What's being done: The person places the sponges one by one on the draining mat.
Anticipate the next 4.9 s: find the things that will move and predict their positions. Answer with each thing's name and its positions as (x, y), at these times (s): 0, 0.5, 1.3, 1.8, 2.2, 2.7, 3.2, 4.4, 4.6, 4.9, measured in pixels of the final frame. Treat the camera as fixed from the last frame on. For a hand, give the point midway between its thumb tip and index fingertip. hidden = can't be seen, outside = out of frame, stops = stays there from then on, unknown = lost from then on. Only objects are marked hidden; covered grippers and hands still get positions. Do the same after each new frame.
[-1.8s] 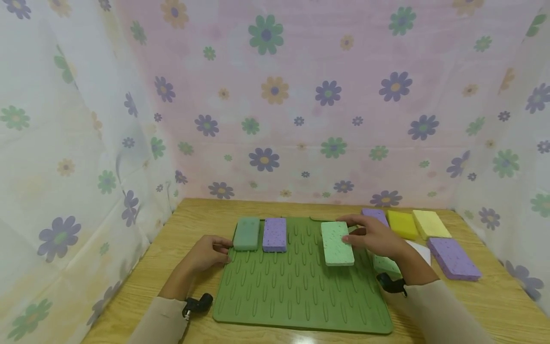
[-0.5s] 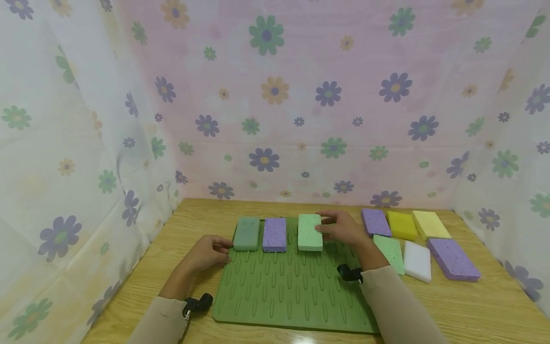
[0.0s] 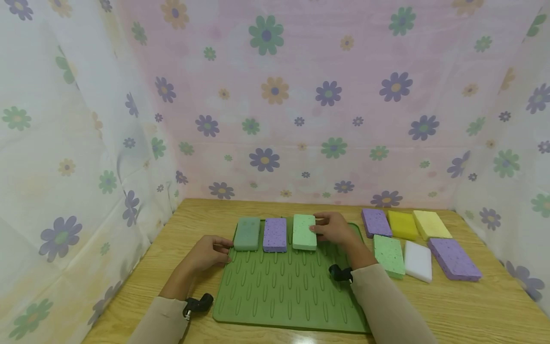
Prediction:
right hand: (317, 222) (315, 224) (314, 226) (315, 225) (319, 226) (331, 227) (358, 228) (436, 234) (441, 236) (443, 241)

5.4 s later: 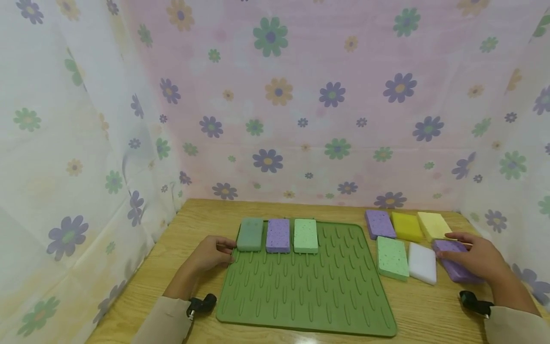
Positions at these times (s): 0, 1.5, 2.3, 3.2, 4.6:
purple sponge: (457, 262) (414, 233) (385, 231) (355, 232) (334, 237)
right hand: (449, 244) (407, 219) (380, 217) (351, 218) (332, 226)

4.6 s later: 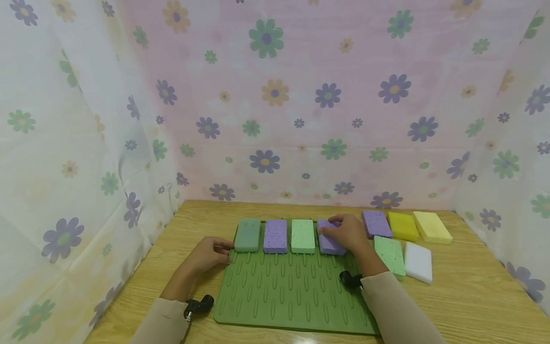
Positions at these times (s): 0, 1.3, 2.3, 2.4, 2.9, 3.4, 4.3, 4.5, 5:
right hand: (329, 226) (331, 229) (337, 225) (340, 225) (365, 229) (390, 232) (416, 256) (416, 259) (420, 256)

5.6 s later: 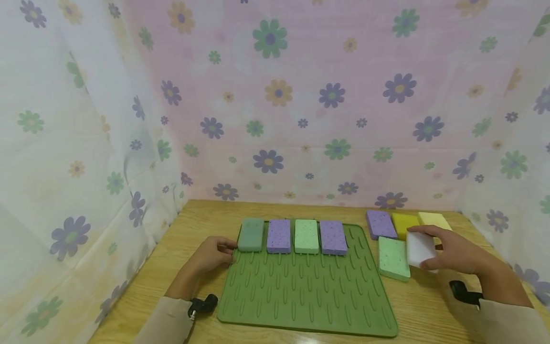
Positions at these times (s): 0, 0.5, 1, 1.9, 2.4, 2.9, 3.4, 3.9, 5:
white sponge: (421, 249) (390, 238) (369, 236) (358, 239) (357, 240) (358, 240) (357, 241) (356, 236) (356, 236)
right hand: (420, 246) (393, 236) (375, 234) (362, 237) (361, 239) (361, 240) (361, 240) (366, 238) (392, 252)

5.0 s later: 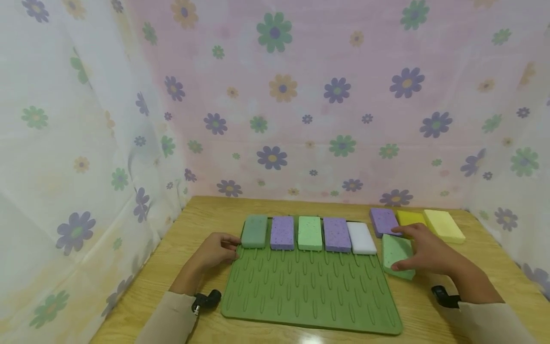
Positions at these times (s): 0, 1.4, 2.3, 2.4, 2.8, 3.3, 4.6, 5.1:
light green sponge: (398, 256) (399, 254) (362, 251) (355, 251) (335, 256) (304, 261) (252, 272) (247, 272)
right hand: (397, 250) (399, 251) (362, 249) (356, 250) (334, 254) (303, 261) (252, 273) (248, 274)

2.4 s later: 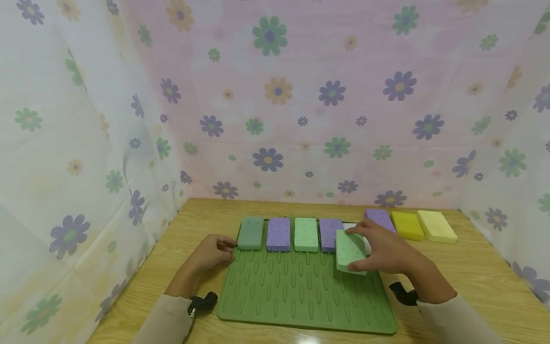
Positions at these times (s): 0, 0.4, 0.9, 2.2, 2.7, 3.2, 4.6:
light green sponge: (351, 251) (331, 256) (300, 262) (248, 274) stops
right hand: (351, 250) (330, 255) (299, 262) (248, 274) (244, 275) (245, 276) (306, 240)

